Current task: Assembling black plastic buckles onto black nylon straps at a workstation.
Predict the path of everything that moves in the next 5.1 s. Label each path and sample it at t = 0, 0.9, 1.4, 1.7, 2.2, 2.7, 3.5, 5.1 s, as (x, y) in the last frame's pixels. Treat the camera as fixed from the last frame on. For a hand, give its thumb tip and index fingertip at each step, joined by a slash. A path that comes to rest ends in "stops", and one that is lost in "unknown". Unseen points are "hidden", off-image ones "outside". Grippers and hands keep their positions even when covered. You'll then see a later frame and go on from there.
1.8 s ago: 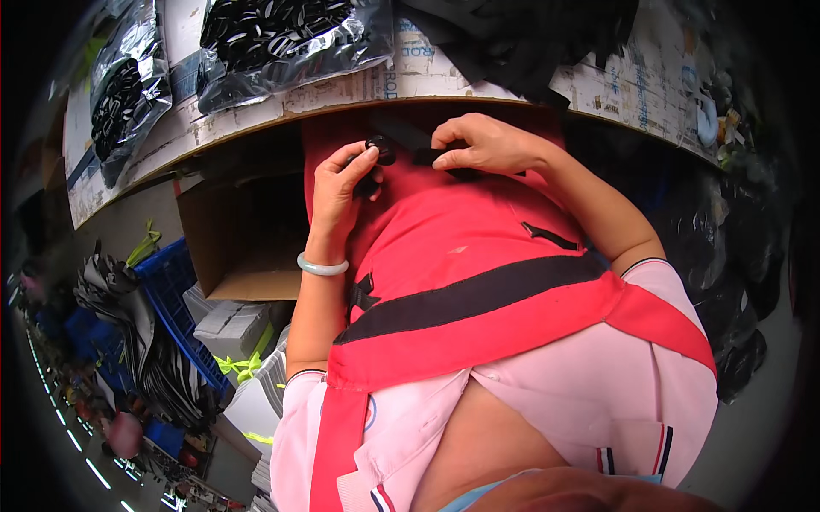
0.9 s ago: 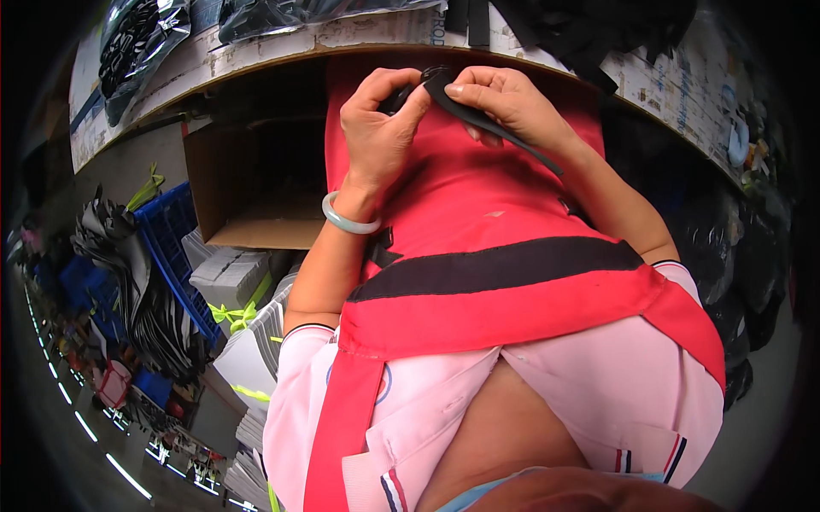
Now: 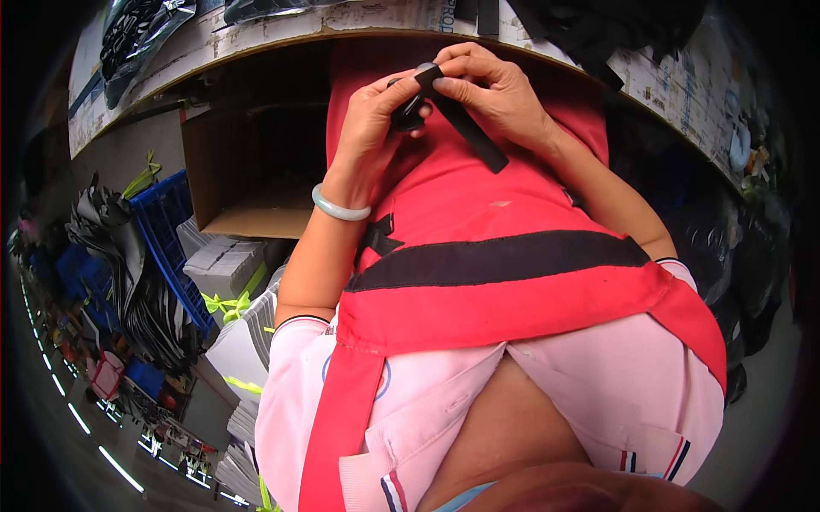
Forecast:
black nylon strap: (464, 123) (437, 124) (439, 119) (439, 97) (425, 102) hidden hidden hidden
black nylon strap: (488, 15) (488, 15) (488, 15) (488, 15) (488, 15) (488, 15) (485, 3) (425, 73)
handful of black plastic buckles: (406, 118) (400, 128) (405, 143) (412, 162) (404, 174) (364, 138) (401, 140) (399, 108)
black plastic buckle: (425, 73) (438, 103) (441, 125) (439, 102) (434, 141) hidden hidden hidden
black plastic buckle: hidden hidden hidden hidden hidden hidden (420, 104) (414, 61)
left hand: (412, 75)/(426, 73) (431, 109)/(434, 93) (434, 134)/(439, 118) (428, 147)/(431, 133) (425, 163)/(434, 135) (368, 118)/(364, 108) (405, 100)/(420, 113) (410, 72)/(414, 62)
right hand: (439, 85)/(433, 76) (451, 93)/(446, 106) (449, 94)/(453, 95) (448, 74)/(455, 70) (429, 72)/(433, 64) (375, 106)/(393, 98) (512, 26)/(493, 13) (446, 77)/(437, 68)

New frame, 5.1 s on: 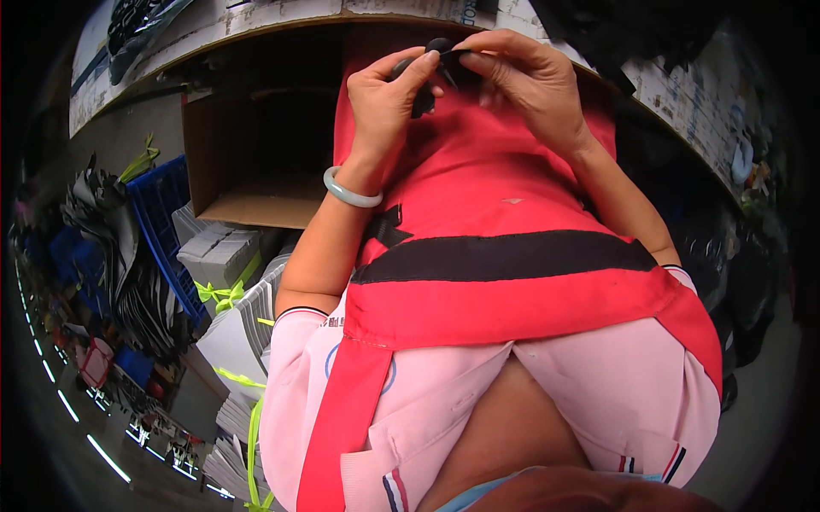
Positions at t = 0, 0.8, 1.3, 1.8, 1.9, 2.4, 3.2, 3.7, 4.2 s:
black nylon strap: (448, 61) (461, 99) (462, 99) hidden hidden hidden hidden hidden hidden
black nylon strap: outside outside outside outside outside outside outside (488, 121) (497, 102)
handful of black plastic buckles: (416, 95) (410, 125) (413, 131) (278, 180) (311, 164) (435, 139) (411, 118) (424, 114) (416, 93)
black plastic buckle: (438, 49) (465, 114) (467, 122) hidden hidden hidden hidden hidden hidden
black plastic buckle: hidden hidden hidden hidden hidden hidden (418, 78) (442, 59) (446, 58)
left hand: (432, 60)/(435, 51) (446, 120)/(456, 105) (450, 126)/(460, 113) (273, 131)/(272, 117) (297, 120)/(310, 103) (434, 79)/(454, 66) (406, 73)/(433, 81) (443, 70)/(449, 78) (442, 80)/(442, 66)
right hand: (472, 67)/(463, 57) (472, 73)/(472, 78) (473, 73)/(475, 74) (444, 99)/(436, 75) (435, 109)/(425, 93) (434, 104)/(428, 99) (488, 49)/(483, 17) (464, 76)/(463, 90) (467, 57)/(457, 74)

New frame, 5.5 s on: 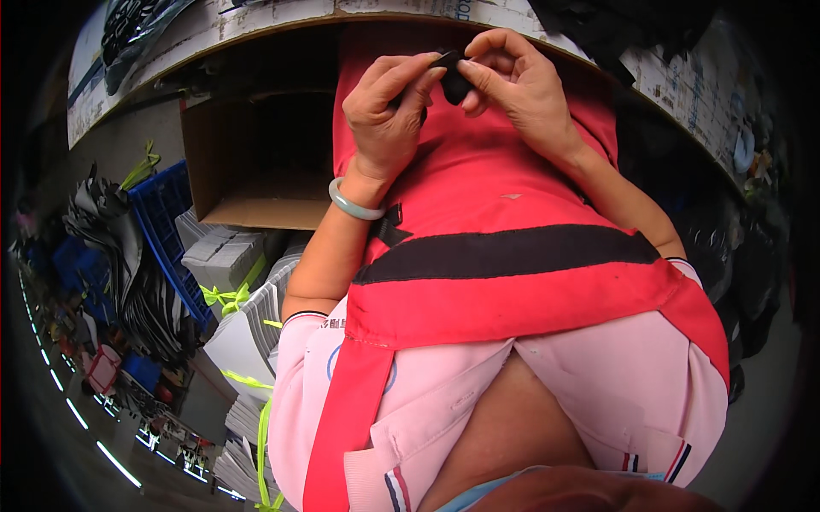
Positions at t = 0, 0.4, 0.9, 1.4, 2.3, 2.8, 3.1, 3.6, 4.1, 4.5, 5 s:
black nylon strap: (454, 79) (446, 90) (448, 88) (418, 108) hidden hidden hidden hidden hidden hidden hidden
black nylon strap: hidden hidden hidden hidden hidden hidden hidden hidden (513, 113) (519, 90) (493, 99)
handful of black plastic buckles: (407, 105) (419, 133) (420, 143) (385, 174) (418, 142) (425, 134) (414, 111) (423, 119) (421, 87) (424, 88) (409, 96)
black plastic buckle: (446, 59) (455, 94) (461, 108) (419, 137) hidden hidden hidden hidden hidden hidden hidden
black plastic buckle: hidden hidden hidden hidden (428, 100) (443, 97) (430, 80) (453, 79) (455, 58) (455, 48) (443, 53)
left hand: (436, 76)/(435, 58) (436, 104)/(448, 90) (442, 117)/(454, 103) (401, 137)/(407, 128) (417, 84)/(445, 101) (444, 102)/(448, 100) (409, 74)/(430, 83) (434, 83)/(449, 93) (453, 73)/(460, 71) (453, 71)/(450, 53) (424, 57)/(436, 54)
right hand: (467, 68)/(466, 53) (461, 73)/(455, 77) (459, 65)/(457, 64) (434, 79)/(435, 66) (431, 111)/(424, 86) (460, 102)/(459, 96) outside outside (476, 62)/(477, 84) (478, 37)/(463, 61) (462, 49)/(447, 52)

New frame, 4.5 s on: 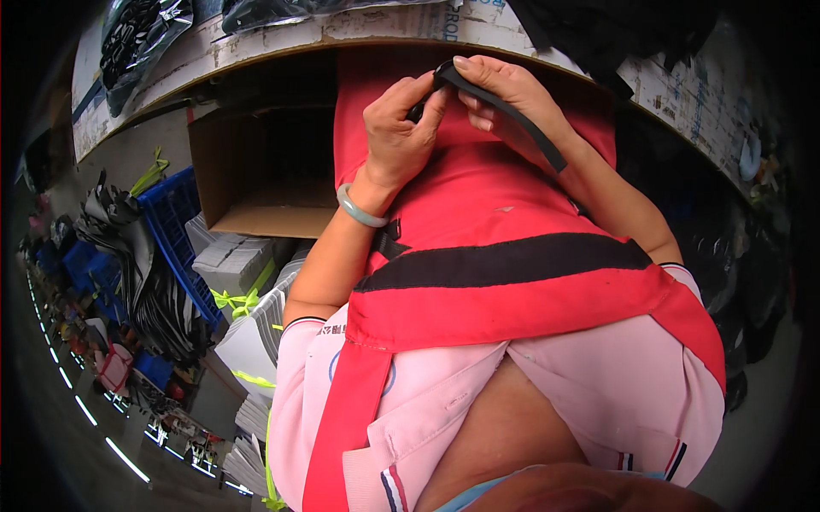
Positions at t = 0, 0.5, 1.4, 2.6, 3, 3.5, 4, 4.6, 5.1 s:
black nylon strap: (510, 111) (484, 122) (448, 100) (436, 134) (435, 125) (331, 140) hidden hidden hidden
handful of black plastic buckles: (415, 111) (401, 118) (394, 103) (388, 139) (384, 143) (298, 188) (365, 128) (393, 124) (404, 118)
black plastic buckle: (445, 70) (433, 76) (438, 71) (437, 134) (433, 137) (329, 159) hidden hidden hidden
black plastic buckle: hidden hidden hidden hidden hidden hidden (385, 138) (412, 89) (429, 85)
left hand: (444, 93)/(441, 74) (415, 80)/(428, 74) (428, 83)/(426, 72) (422, 138)/(418, 127) (417, 143)/(414, 132) (313, 166)/(316, 159) (343, 72)/(360, 63) (405, 89)/(412, 86) (426, 92)/(431, 94)
right hand: (467, 59)/(452, 84) (451, 72)/(437, 73) (453, 90)/(457, 98) (443, 98)/(442, 107) (444, 95)/(448, 99) (386, 126)/(388, 116) (392, 132)/(402, 149) (493, 5)/outside outside

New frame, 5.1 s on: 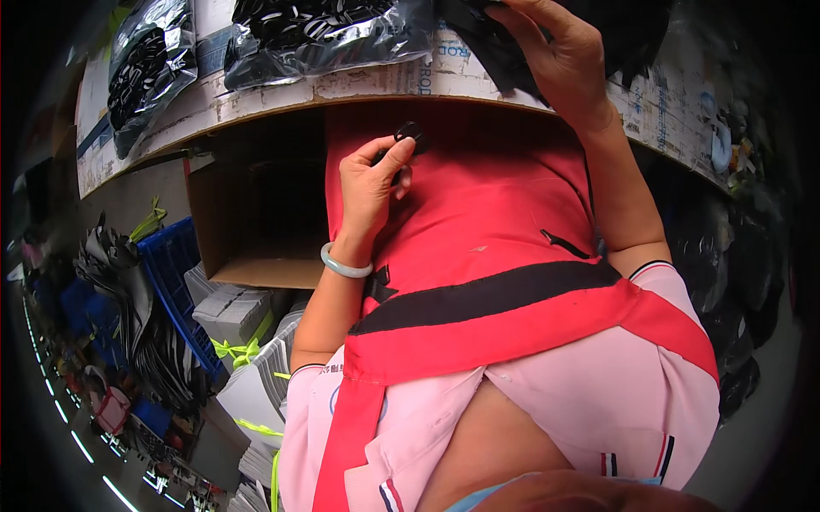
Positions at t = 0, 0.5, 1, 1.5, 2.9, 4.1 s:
black nylon strap: (484, 32) (462, 162) (461, 159) (455, 171) (415, 162) hidden
handful of black plastic buckles: (389, 169) (384, 156) (380, 159) (391, 174) (370, 171) hidden
left hand: (408, 143)/(412, 145) (412, 145)/(403, 132) (407, 145)/(402, 131) (396, 136)/(408, 130) (402, 157)/(401, 147) (322, 185)/(314, 161)
right hand: (502, 26)/(495, 7) (429, 125)/(428, 134) (422, 121)/(421, 128) (417, 143)/(413, 134) (427, 135)/(419, 145) (495, 19)/(492, 10)

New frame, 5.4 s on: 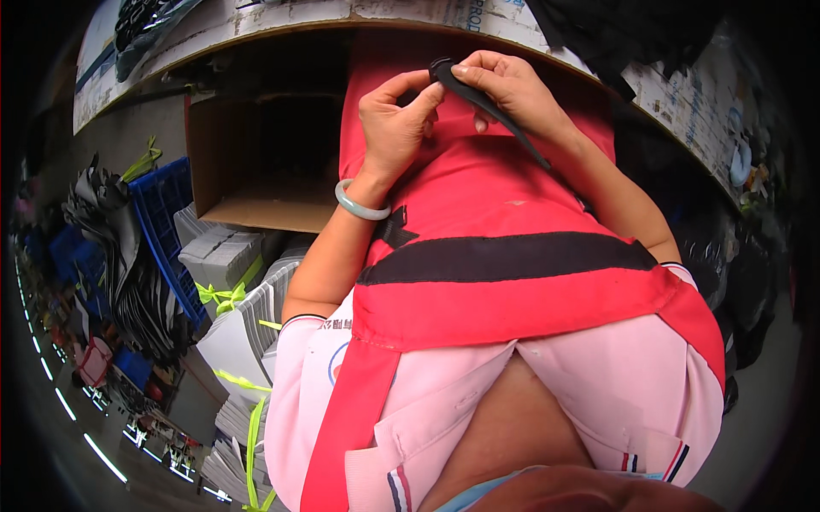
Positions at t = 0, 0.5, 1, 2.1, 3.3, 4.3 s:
black nylon strap: (497, 113) (489, 109) (468, 69) (451, 89) (368, 152) hidden
black plastic buckle: (441, 68) (448, 71) (448, 64) (448, 72) (358, 169) hidden
left hand: (441, 89)/(441, 82) (431, 89)/(437, 77) (437, 70)/(442, 65) (438, 89)/(440, 75) (347, 167)/(350, 155) (438, 74)/(446, 76)
right hand: (459, 69)/(457, 83) (461, 66)/(450, 76) (480, 65)/(470, 51) (467, 76)/(454, 69) (442, 98)/(442, 81) (448, 68)/(448, 85)

